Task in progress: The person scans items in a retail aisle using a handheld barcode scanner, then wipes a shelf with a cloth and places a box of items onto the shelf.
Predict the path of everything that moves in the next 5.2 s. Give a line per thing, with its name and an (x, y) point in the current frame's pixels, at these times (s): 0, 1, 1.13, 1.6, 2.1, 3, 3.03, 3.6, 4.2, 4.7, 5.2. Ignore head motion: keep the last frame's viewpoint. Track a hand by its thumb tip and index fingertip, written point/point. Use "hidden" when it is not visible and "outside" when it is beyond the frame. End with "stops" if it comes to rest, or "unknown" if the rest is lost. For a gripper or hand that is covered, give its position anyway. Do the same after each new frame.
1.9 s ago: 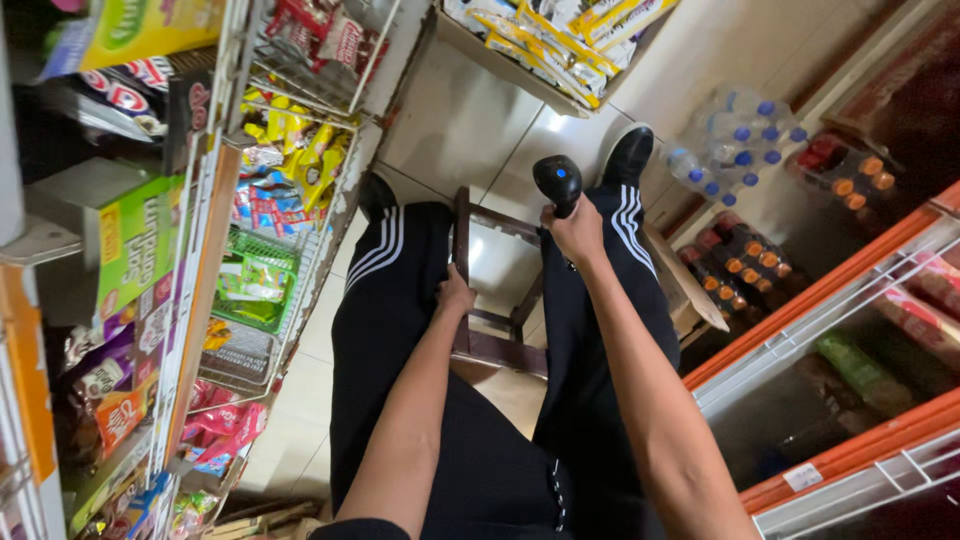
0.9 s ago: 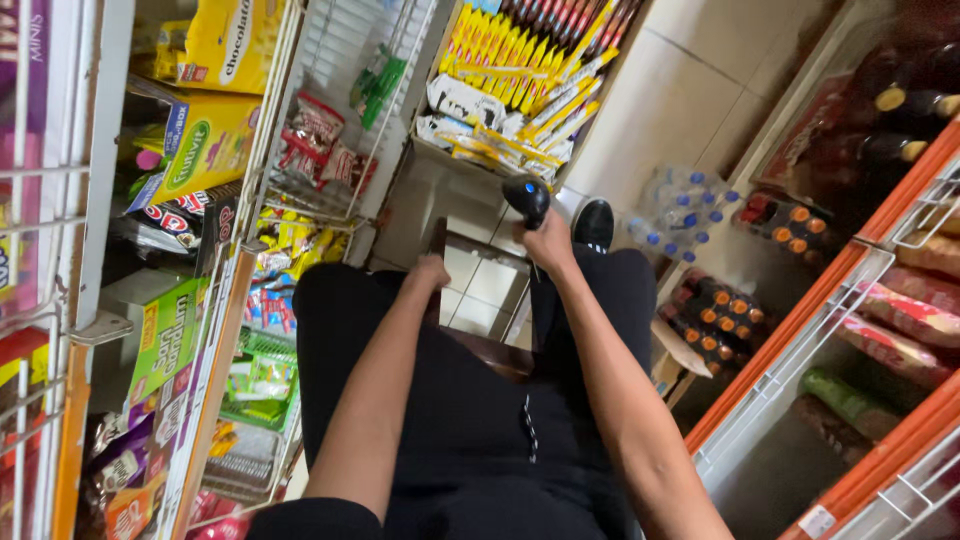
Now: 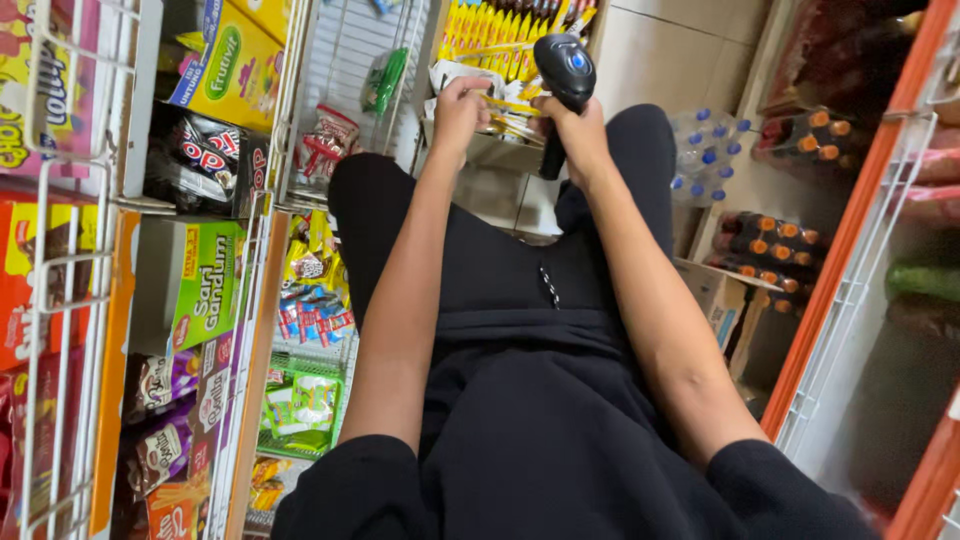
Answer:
black handheld barcode scanner: (564, 75) (588, 83) (589, 81) (592, 82) (558, 67) (502, 101) (498, 99) (450, 157) (447, 129) outside outside
yellow Chocolatos wafer stick: hidden hidden (518, 124) (513, 121) (491, 84) (450, 171) (446, 165) (370, 131) (342, 99) (355, 40) outside
left hand: (476, 95)/(487, 84) (499, 112)/(499, 109) (498, 140)/(497, 126) (489, 127)/(492, 124) (452, 94)/(465, 88) (458, 126)/(459, 110) (455, 124)/(458, 110) (379, 132)/(374, 111) (337, 118)/(323, 99) (339, 72)/(326, 41) (308, 83)/(265, 39)
right hand: (541, 104)/(543, 92) (566, 103)/(564, 102) (566, 105)/(567, 107) (568, 107)/(570, 102) (531, 96)/(535, 90) (456, 134)/(468, 111) (453, 133)/(465, 111) (460, 195)/(459, 149) (450, 179)/(444, 128) (339, 57)/(341, 15) outside

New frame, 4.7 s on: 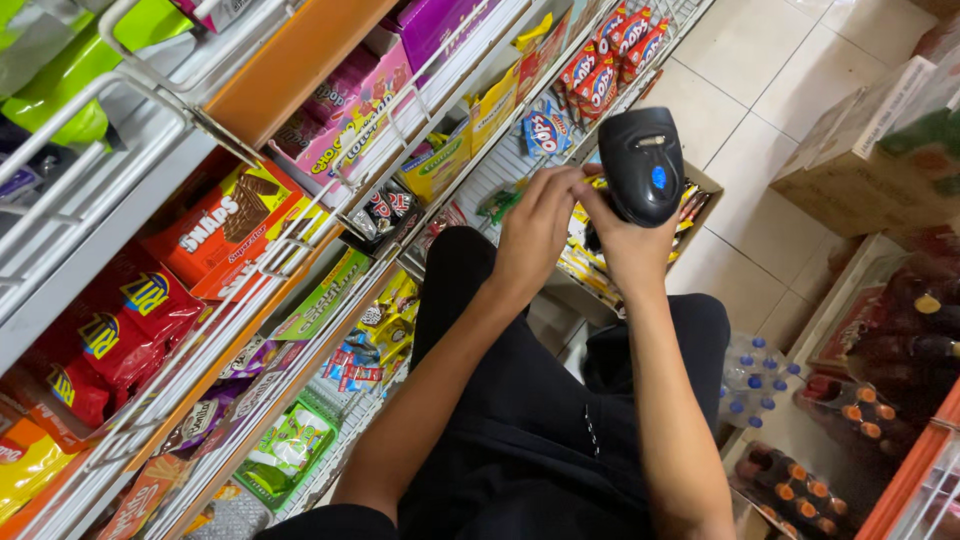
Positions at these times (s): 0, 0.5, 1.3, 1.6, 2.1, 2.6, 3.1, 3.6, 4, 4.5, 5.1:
black handheld barcode scanner: (642, 165) (655, 60) (597, 75) (585, 161) (609, 203) (608, 208) (616, 223) (662, 228) (658, 243) (640, 235) (613, 231)
yellow Chocolatos wafer stick: (594, 181) (546, 86) hidden hidden hidden hidden hidden hidden hidden hidden hidden
yellow Chocolatos wafer stick: hidden hidden hidden hidden hidden hidden hidden hidden (579, 269) (564, 265) (585, 200)
left hand: (570, 196)/(577, 174) (531, 190)/(526, 152) (586, 338)/(597, 303) (631, 381)/(644, 354) (682, 449)/(695, 430) (680, 454)/(685, 446) (657, 419)/(659, 424) (610, 296)/(613, 304) (555, 256)/(549, 256) (539, 244)/(537, 239) (572, 188)/(576, 183)
right hand: (579, 188)/(597, 163) (589, 81)/(604, 67) (553, 105)/(564, 80) (546, 183)/(554, 165) (569, 219)/(579, 202) (574, 227)/(582, 205) (582, 242)/(589, 225) (639, 251)/(641, 239) (646, 263)/(654, 260) (631, 255)/(642, 242) (618, 257)/(622, 233)

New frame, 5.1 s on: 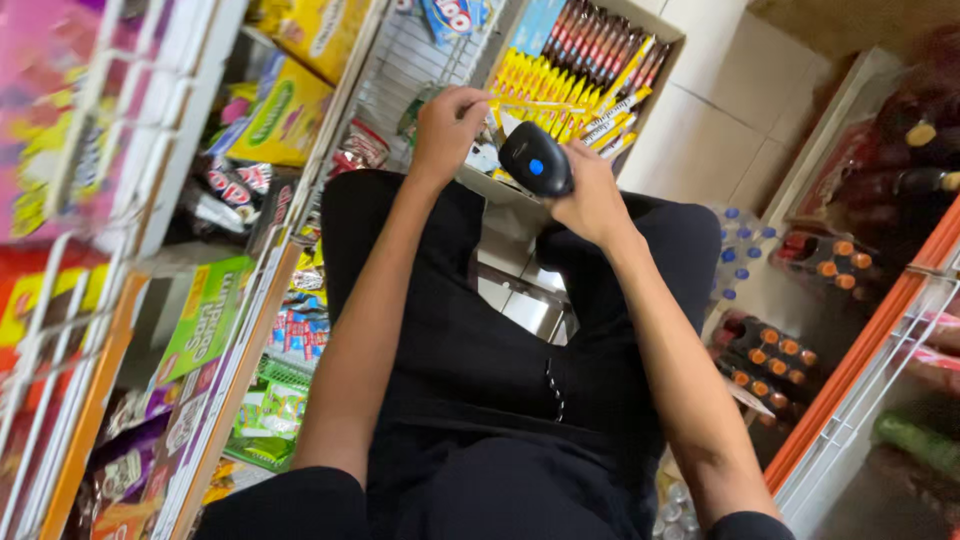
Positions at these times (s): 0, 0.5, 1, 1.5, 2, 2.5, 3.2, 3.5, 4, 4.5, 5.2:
black handheld barcode scanner: (535, 160) (510, 201) (500, 217) (500, 209) (492, 190) (527, 97) (521, 89) (550, 95) (644, 137) (647, 129) (637, 129)
yellow Chocolatos wafer stick: (499, 117) (460, 147) (455, 174) (449, 181) (439, 171) (345, 4) hidden hidden hidden hidden hidden
yellow Chocolatos wafer stick: hidden hidden hidden hidden hidden hidden hidden hidden (571, 176) (553, 186) (568, 165)
left hand: (480, 104)/(485, 95) (451, 93)/(455, 84) (433, 106)/(431, 93) (430, 103)/(436, 97) (424, 113)/(433, 109) outside outside (413, 50)/outside (500, 118)/(516, 142) (522, 188)/(531, 161) (560, 166)/(562, 141)
right hand: (546, 193)/(547, 162) (550, 222)/(536, 182) (542, 224)/(529, 196) (549, 236)/(527, 184) (545, 217)/(512, 164) (494, 138)/(499, 125) (482, 129)/(490, 116) (513, 129)/(520, 120) (615, 152)/(617, 151) (621, 144)/(620, 145) (610, 148)/(611, 143)

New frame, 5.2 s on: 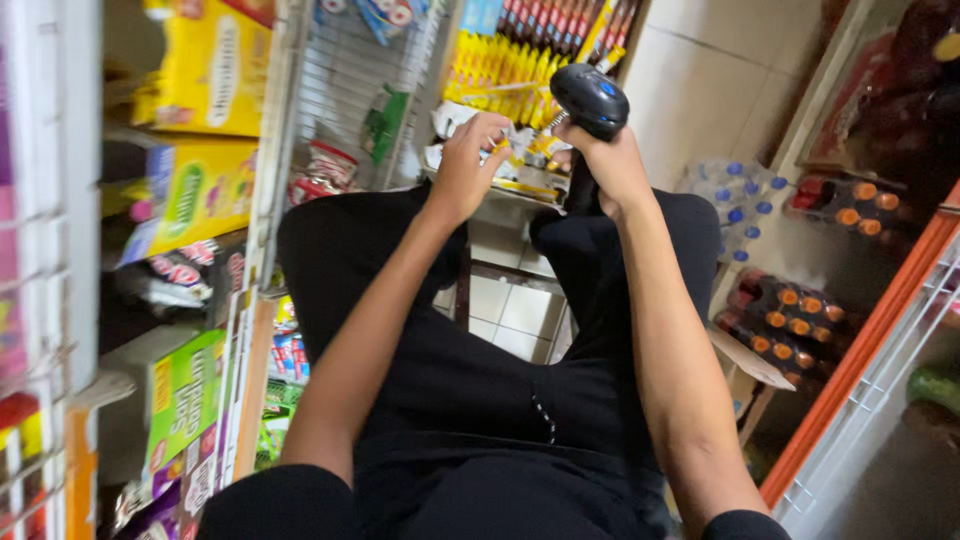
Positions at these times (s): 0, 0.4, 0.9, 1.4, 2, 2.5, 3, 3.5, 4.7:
black handheld barcode scanner: (590, 104) (519, 164) (525, 181) (480, 292) (469, 271) (352, 228) (387, 157) (530, 134) (522, 150)
yellow Chocolatos wafer stick: (518, 154) (485, 237) (441, 227) (396, 238) (132, 201) outside hidden hidden hidden
yellow Chocolatos wafer stick: (525, 189) (525, 189) (525, 189) (525, 189) (525, 189) (525, 189) (525, 189) (525, 189) (471, 147)
left hand: (510, 156)/(506, 127) (484, 202)/(459, 161) (440, 234)/(441, 201) (399, 240)/(387, 203) (222, 173)/(168, 132) (53, 21)/outside (255, 114)/(217, 78) (463, 171)/(467, 152) (465, 140)/(456, 117)
right hand: (561, 132)/(562, 123) (486, 221)/(496, 183) (469, 221)/(481, 204) (490, 330)/(497, 290) (463, 312)/(476, 264) (341, 283)/(335, 208) (381, 207)/(403, 166) (540, 163)/(545, 139) (531, 186)/(537, 156)

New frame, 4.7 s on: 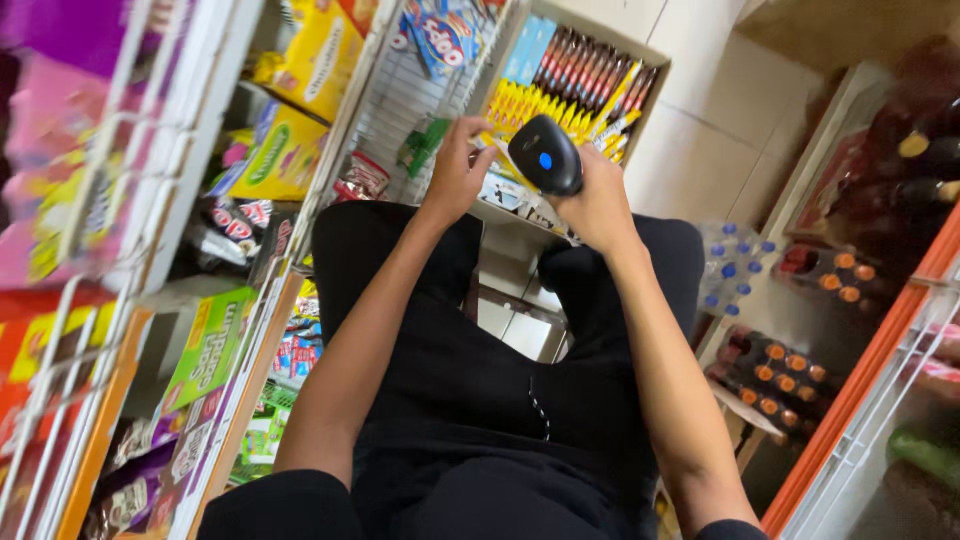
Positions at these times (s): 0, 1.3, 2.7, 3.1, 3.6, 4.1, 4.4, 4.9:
black handheld barcode scanner: (546, 156) (477, 194) (602, 161) (610, 165) (600, 169) (544, 244) (532, 257) (549, 218)
yellow Chocolatos wafer stick: (502, 156) (178, 29) hidden hidden hidden hidden hidden hidden
yellow Chocolatos wafer stick: (529, 134) (529, 134) (529, 134) (538, 145) (488, 112) (414, 190) (395, 206) (356, 259)
left hand: (497, 153)/(491, 133) (258, 48)/(244, 0) (516, 167)/(520, 151) (515, 174)/(515, 162) (511, 141)/(498, 125) (450, 167)/(441, 149) (432, 179)/(423, 160) (429, 206)/(404, 192)
right hand: (551, 187)/(559, 162) (513, 239)/(488, 186) (586, 182)/(592, 181) (592, 185)/(596, 185) (579, 188)/(577, 182) (513, 276)/(519, 268) (504, 288)/(518, 268) (505, 242)/(514, 226)

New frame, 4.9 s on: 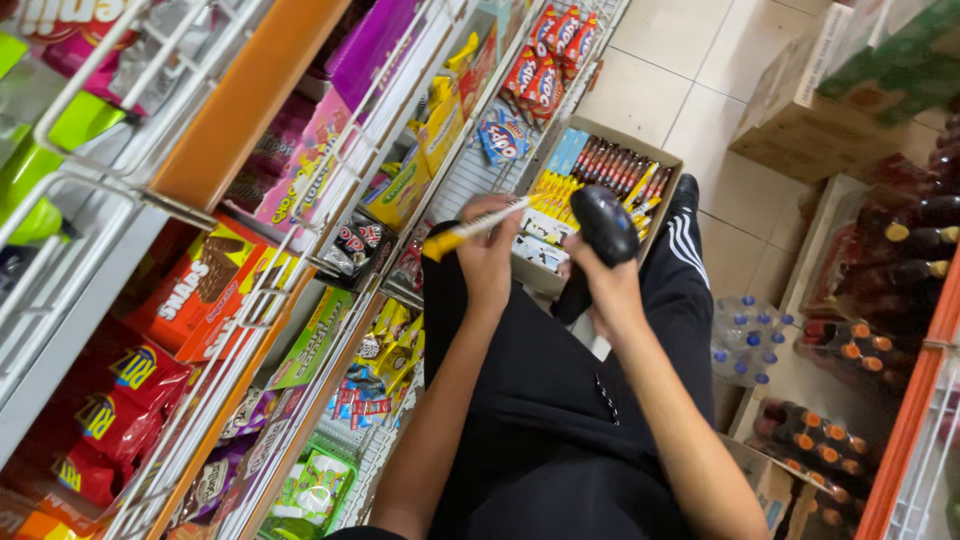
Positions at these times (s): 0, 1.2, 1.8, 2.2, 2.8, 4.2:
black handheld barcode scanner: (603, 228) outside (511, 27) (530, 63) (547, 120) (596, 185)
yellow Chocolatos wafer stick: (480, 225) (477, 49) (458, 58) hidden hidden hidden
left hand: (514, 214)/(496, 204) (480, 146)/(461, 99) (471, 152)/(428, 107) (481, 162)/(458, 119) (460, 142)/(421, 79) (532, 217)/(518, 175)
right hand: (569, 244)/(575, 236) (519, 22)/(529, 2) (477, 55)/(482, 40) (503, 89)/(505, 82) (523, 144)/(523, 135) (577, 207)/(580, 203)

